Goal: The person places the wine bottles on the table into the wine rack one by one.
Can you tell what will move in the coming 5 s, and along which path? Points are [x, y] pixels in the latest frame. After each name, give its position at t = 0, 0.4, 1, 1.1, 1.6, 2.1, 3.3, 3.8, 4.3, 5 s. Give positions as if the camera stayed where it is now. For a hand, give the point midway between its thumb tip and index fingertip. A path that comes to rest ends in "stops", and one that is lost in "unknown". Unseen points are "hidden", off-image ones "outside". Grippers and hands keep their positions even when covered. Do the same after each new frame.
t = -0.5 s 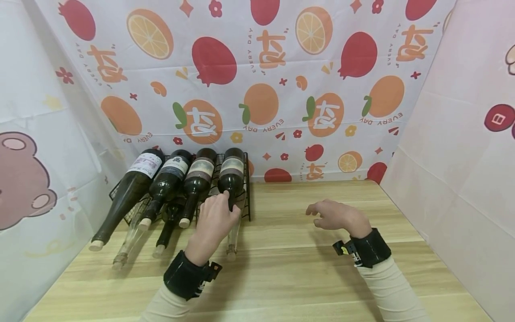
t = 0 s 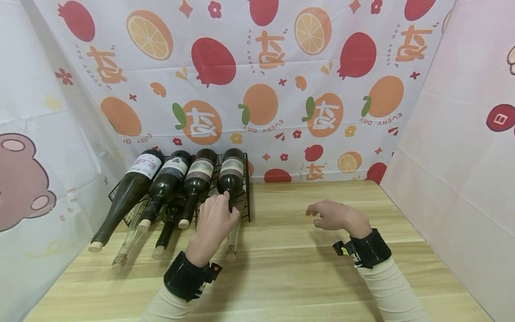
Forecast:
left hand: [218, 205] [220, 203] [218, 200] [212, 195] [178, 207] [179, 209] [165, 201] [144, 209] [148, 210] unknown

